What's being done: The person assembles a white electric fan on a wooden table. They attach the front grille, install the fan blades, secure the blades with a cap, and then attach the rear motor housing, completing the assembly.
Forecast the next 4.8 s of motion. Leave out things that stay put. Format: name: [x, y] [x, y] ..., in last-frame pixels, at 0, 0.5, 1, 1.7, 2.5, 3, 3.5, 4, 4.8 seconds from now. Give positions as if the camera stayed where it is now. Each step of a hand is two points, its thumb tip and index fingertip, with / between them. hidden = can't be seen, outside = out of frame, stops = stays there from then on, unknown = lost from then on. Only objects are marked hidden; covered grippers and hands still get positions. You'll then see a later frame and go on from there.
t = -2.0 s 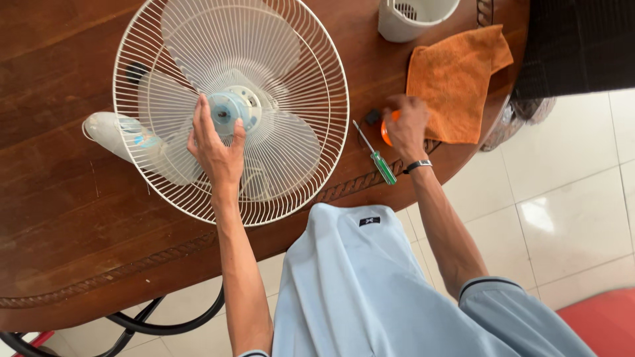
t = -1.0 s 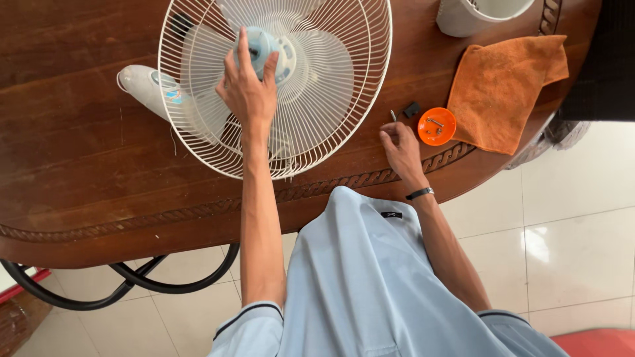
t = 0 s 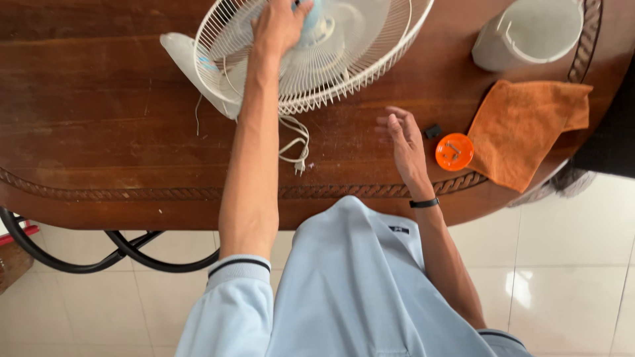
white electric fan with wire grille: [312, 22] [318, 36] [338, 47] [355, 54] [367, 96] [354, 94] [354, 94] [354, 94] [360, 91]
round black blade cap: [225, 11] [225, 11] [225, 11] [225, 11] outside [238, 3] outside [319, 110] [337, 93]
left hand: [308, 4]/outside [313, 40]/[299, 9] [250, 91]/[211, 80] [236, 99]/[247, 96] [248, 20]/[246, 3] [245, 22]/outside [223, 2]/outside [323, 132]/[317, 84] [343, 121]/[328, 77]
right hand: [392, 117]/[388, 107] [370, 97]/[371, 82] [397, 124]/[403, 104] [414, 136]/[411, 123] [429, 154]/[424, 152] [431, 152]/[441, 154] [329, 87]/[336, 70] [311, 127]/[331, 101] [322, 106]/[349, 90]

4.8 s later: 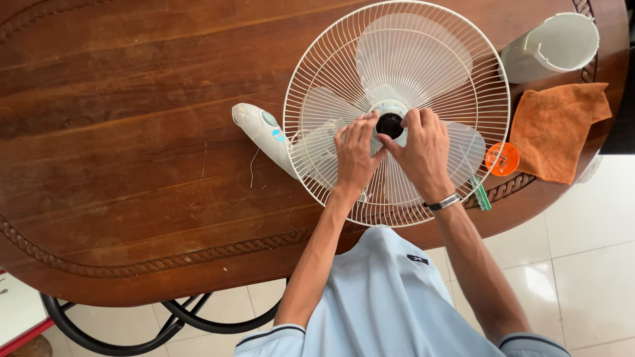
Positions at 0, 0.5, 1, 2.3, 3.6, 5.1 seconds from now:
white electric fan with wire grille: [390, 119] [388, 114] [389, 111] [389, 109] [388, 109] [384, 107]
left hand: [394, 149]/[377, 112] [387, 147]/[375, 112] [387, 146]/[376, 111] [388, 144]/[374, 109] [386, 142]/[374, 109] [382, 139]/[380, 109]
right hand: [380, 139]/[404, 120] [378, 146]/[397, 105] [381, 137]/[402, 115] [388, 141]/[397, 104] [377, 136]/[406, 114] [414, 115]/[428, 103]

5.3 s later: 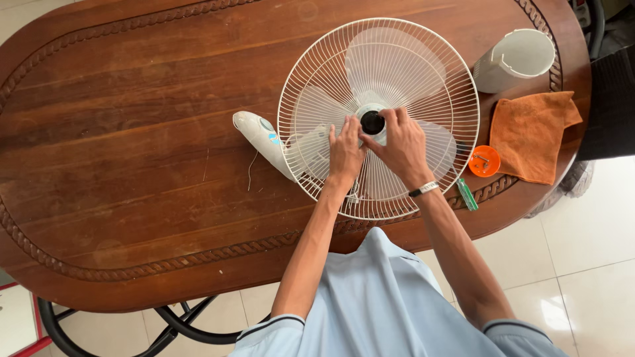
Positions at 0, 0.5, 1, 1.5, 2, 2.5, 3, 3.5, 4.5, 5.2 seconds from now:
white electric fan with wire grille: [373, 120] [373, 120] [373, 122] [374, 122] [369, 135] [376, 138] [372, 141] [388, 112] [388, 100] [354, 151]
round black blade cap: [372, 122] [369, 122] [370, 123] [390, 140] [390, 140] [390, 140] [390, 140] [390, 140] hidden hidden
left hand: [369, 138]/[356, 114] [375, 141]/[355, 111] [376, 142]/[356, 112] [370, 154]/[364, 126] [343, 157]/[358, 136] [391, 137]/[383, 122] [435, 92]/[430, 104] [465, 62]/[454, 70] [363, 131]/[369, 110] [312, 216]/[289, 212]
right hand: [362, 137]/[386, 118] [367, 135]/[368, 118] [383, 132]/[359, 121] [462, 117]/[463, 112] [449, 164]/[452, 157] [481, 163]/[466, 152] [452, 183]/[438, 146] [472, 165]/[461, 122] [451, 174]/[447, 123] [410, 221]/[383, 199]

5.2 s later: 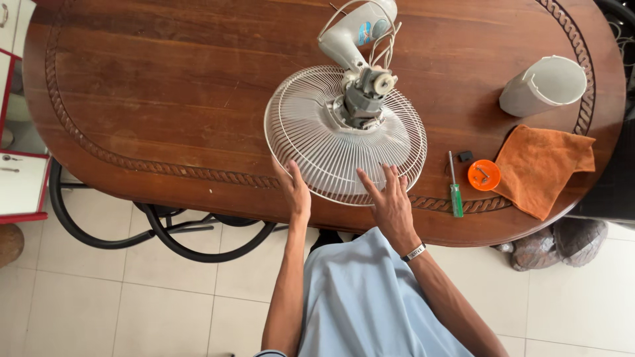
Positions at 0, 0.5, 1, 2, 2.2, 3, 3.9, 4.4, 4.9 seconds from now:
white electric fan with wire grille: [352, 117] [353, 129] [350, 128] [341, 125] stops
white vented motor housing: [543, 86] [543, 86] [543, 86] [526, 85] [518, 97] [418, 147] [379, 132] [375, 122] [362, 115]
left hand: [290, 162]/[272, 153] [300, 171]/[296, 165] [303, 168]/[279, 159] [455, 135]/[460, 127] [460, 120]/[455, 109] [379, 156]/[386, 142] [329, 130]/[349, 123] [333, 108]/[346, 116] [324, 117]/[332, 118]
right hand: [379, 201]/[361, 168] [375, 200]/[354, 177] [360, 208]/[358, 176] [509, 100]/[517, 99] [506, 108]/[512, 109] [414, 175]/[453, 128] [372, 175]/[424, 125] [363, 155]/[390, 83] [425, 135]/[441, 115]

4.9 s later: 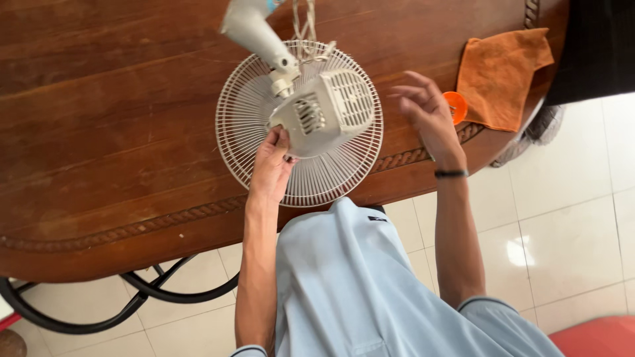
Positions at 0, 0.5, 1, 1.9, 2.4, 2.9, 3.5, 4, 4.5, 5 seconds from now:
white vented motor housing: [323, 112] [315, 73] [257, 74] [226, 87] [240, 75] [280, 83] [293, 104] [298, 109] [313, 126] [316, 126]
small black rectangular part: hidden [426, 92] [452, 76] [328, 84] hidden hidden hidden hidden hidden hidden
left hand: [283, 134]/[292, 129] [282, 118]/[289, 104] [244, 128]/[250, 111] [219, 137]/[223, 126] [235, 124]/[238, 110] [270, 116]/[277, 114] [281, 129]/[288, 125] [283, 129]/[279, 117] [293, 99]/[304, 87] [281, 97]/[293, 101]
right hand: [399, 109]/[407, 78] [419, 103]/[431, 85] [440, 83]/[457, 76] [317, 83]/[325, 85] [304, 99]/[310, 92] [318, 90]/[314, 86] [333, 78]/[315, 100] [335, 88]/[321, 101] [335, 93]/[325, 104] [341, 97]/[332, 102]

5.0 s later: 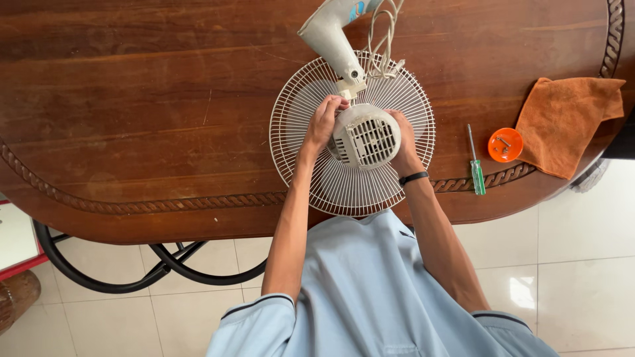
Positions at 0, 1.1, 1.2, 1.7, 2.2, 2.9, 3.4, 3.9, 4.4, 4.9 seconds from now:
white vented motor housing: [366, 137] [364, 129] [366, 130] [359, 126] [357, 117] [365, 115] [361, 113] [374, 117] [411, 81] [405, 102]
left hand: [336, 102]/[345, 108] [326, 105]/[332, 118] [331, 108]/[333, 119] [329, 115]/[335, 119] [322, 103]/[336, 106] [328, 113]/[341, 110] [329, 112]/[333, 114] [336, 120]/[336, 109] [341, 120]/[341, 114] [337, 120]/[342, 115]
right hand: [393, 112]/[382, 115] [398, 119]/[395, 104] [377, 134]/[398, 101] [360, 129]/[378, 91] [349, 141]/[380, 84] [369, 116]/[376, 74] [365, 150]/[371, 85] [372, 144]/[381, 81] [431, 107]/[444, 29] [430, 126]/[434, 53]

